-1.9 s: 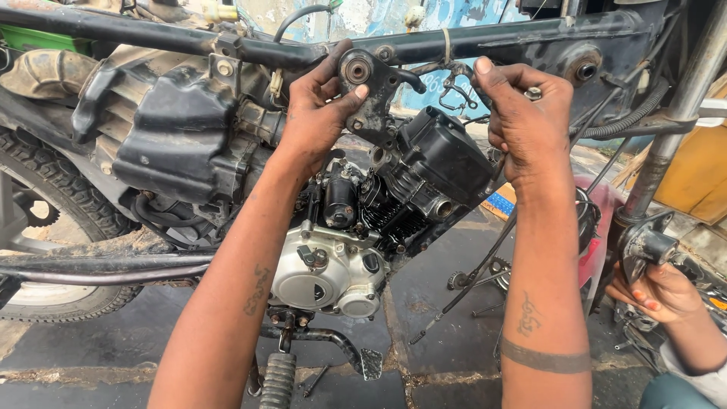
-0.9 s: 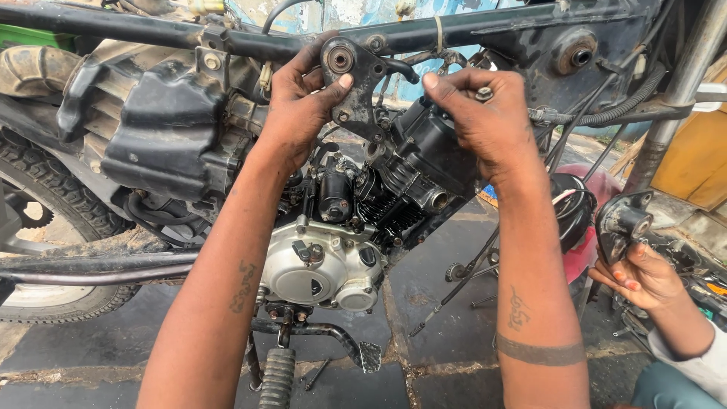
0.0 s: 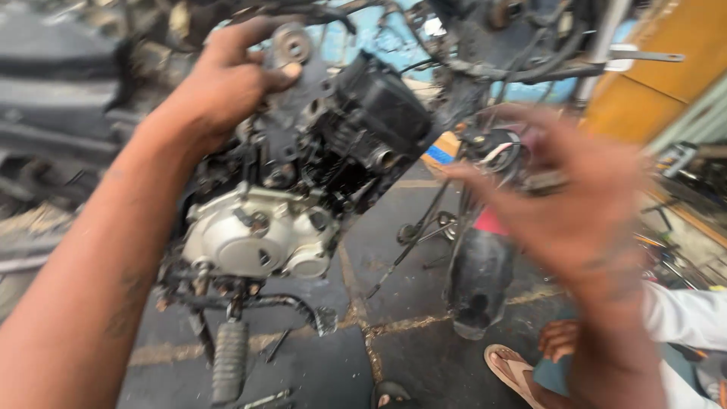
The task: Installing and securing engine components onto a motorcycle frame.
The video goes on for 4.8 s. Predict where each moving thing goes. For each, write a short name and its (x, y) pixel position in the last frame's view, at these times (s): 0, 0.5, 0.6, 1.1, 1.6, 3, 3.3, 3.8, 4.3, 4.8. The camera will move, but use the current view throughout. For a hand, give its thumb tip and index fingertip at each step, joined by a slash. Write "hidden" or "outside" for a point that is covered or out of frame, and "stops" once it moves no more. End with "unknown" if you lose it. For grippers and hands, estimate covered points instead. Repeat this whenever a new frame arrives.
grey metal engine mount bracket with bushing: (291, 85) (252, 87) (259, 101) (313, 369) (351, 378) (363, 404) stops
black metal engine mount bracket with bushing: (510, 192) (502, 200) (498, 217) (388, 380) hidden (364, 269) (375, 271) (375, 253) (374, 239) (372, 231)
long steel mounting bolt: (545, 181) (536, 198) (539, 211) hidden hidden hidden hidden hidden hidden hidden
left hand: (296, 79)/(303, 28) (257, 50)/(270, 53) (281, 72)/(279, 68) (367, 352)/(341, 347) (384, 334)/(368, 323) (364, 283)/(344, 261) (369, 267)/(360, 262) (356, 256)/(353, 248) (348, 243)/(352, 243) (343, 238)/(355, 237)
right hand: (448, 181)/(489, 120) (484, 216)/(506, 168) (480, 233)/(496, 185) outside/(386, 388) (366, 316)/(365, 321) (365, 280)/(359, 284) (375, 278)/(382, 254) (377, 259)/(377, 249) (369, 248)/(373, 225) (369, 237)/(382, 220)

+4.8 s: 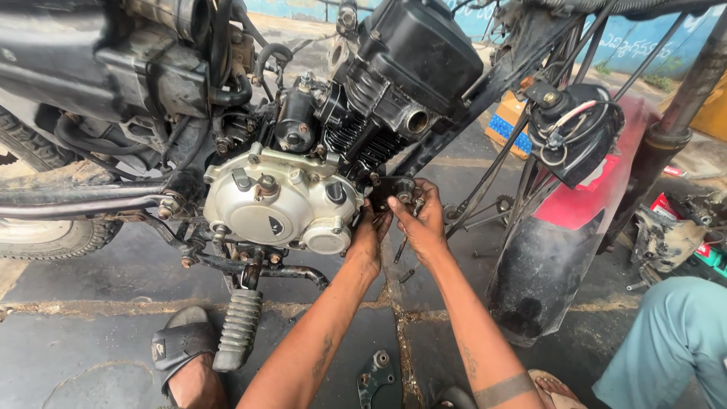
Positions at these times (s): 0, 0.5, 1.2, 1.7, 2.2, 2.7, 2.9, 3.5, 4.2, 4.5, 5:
long steel mounting bolt: hidden hidden hidden hidden (381, 283) (402, 245) (408, 232) (403, 230) (397, 232) (398, 231) (404, 227)
left hand: (366, 201)/(382, 203) (382, 195)/(393, 197) (375, 194)/(366, 204) (370, 196)/(366, 205) (367, 194)/(376, 205) stops
right hand: (391, 200)/(410, 183) (391, 196)/(411, 178) (364, 341)/(363, 339) unknown

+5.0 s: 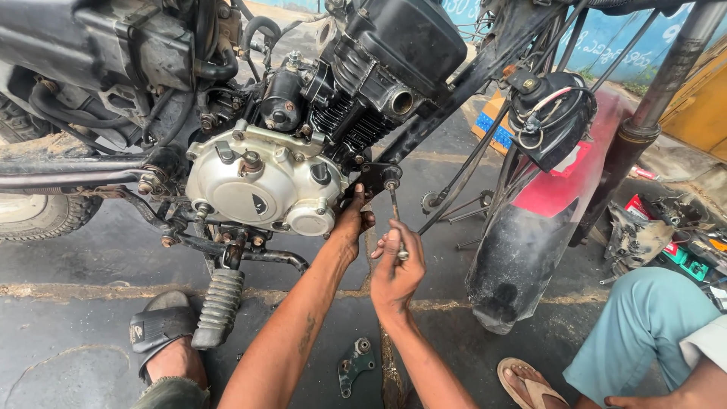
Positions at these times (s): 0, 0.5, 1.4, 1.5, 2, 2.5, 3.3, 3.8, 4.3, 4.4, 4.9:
long steel mounting bolt: (398, 220) (397, 211) (389, 205) (395, 197) (391, 192) (395, 197) (398, 184) (399, 180) stops
left hand: (360, 185)/(370, 198) (361, 187)/(369, 198) (361, 190)/(375, 196) (359, 189)/(370, 194) (349, 191)/(372, 193) (356, 190)/(367, 191) (359, 190)/(367, 192) (362, 190)/(368, 192) (375, 198)/(379, 201) stops
right hand: (390, 236)/(386, 222) (392, 216)/(392, 201) (387, 211)/(390, 193) (388, 206)/(397, 188) (386, 196)/(397, 186) (385, 211)/(400, 189) (387, 184)/(399, 194) (390, 189)/(401, 193) (366, 309)/(364, 300) (369, 333)/(364, 322) (380, 373)/(357, 340)

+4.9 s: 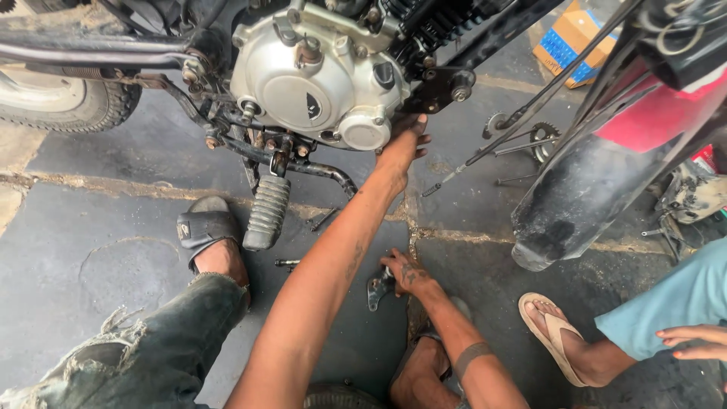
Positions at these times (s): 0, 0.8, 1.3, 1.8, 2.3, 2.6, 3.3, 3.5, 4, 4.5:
grey metal engine mount bracket with bushing: (379, 286) (503, 215) (481, 137) (468, 119) hidden hidden hidden hidden hidden hidden
black metal engine mount bracket with bushing: (443, 90) (450, 82) (450, 82) (450, 82) (461, 78) (463, 52) (470, 45) (470, 44) (470, 48) (472, 42)
left hand: (425, 118)/(423, 116) (459, 142)/(448, 135) (466, 124)/(470, 141) (456, 126)/(467, 147) (445, 129)/(448, 127) (441, 103)/(448, 112) (455, 99)/(450, 102) (454, 98)/(450, 105) (457, 104)/(440, 108) (479, 111)/(440, 114)
right hand: (401, 295)/(382, 263) (484, 209)/(477, 173) (472, 124)/(477, 133) (468, 125)/(461, 123) (492, 88)/(485, 88) (496, 65)/(487, 66) (500, 89)/(488, 92) (493, 82)/(480, 85) (486, 78)/(470, 83) (479, 80)/(464, 85)

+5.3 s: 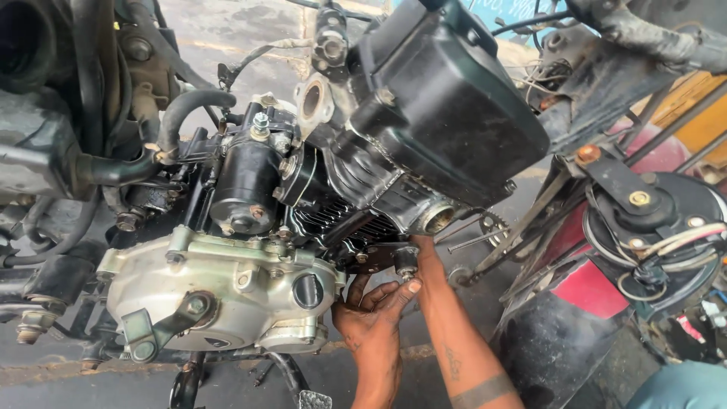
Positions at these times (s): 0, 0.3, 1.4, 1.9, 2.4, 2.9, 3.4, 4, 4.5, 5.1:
black metal engine mount bracket with bushing: (390, 258) (387, 256) (384, 266) (367, 284) (366, 264) (367, 263) (378, 259) (380, 258) (379, 262) (384, 258)
left hand: (413, 287)/(374, 272) (413, 288)/(369, 267) (400, 275)/(360, 264) (409, 268)/(380, 248) (401, 264)/(376, 246) (401, 267)/(372, 255) (406, 271)/(371, 256) (408, 272)/(367, 262) (410, 271)/(373, 263) (411, 269)/(365, 264)
right hand: (407, 203)/(397, 202) (405, 200)/(393, 200) (412, 199)/(393, 201) (340, 313)/(341, 316) outside (383, 226)/(374, 219) (404, 189)/(403, 186) (410, 188)/(408, 185) (417, 187)/(415, 185) (411, 186)/(410, 183)

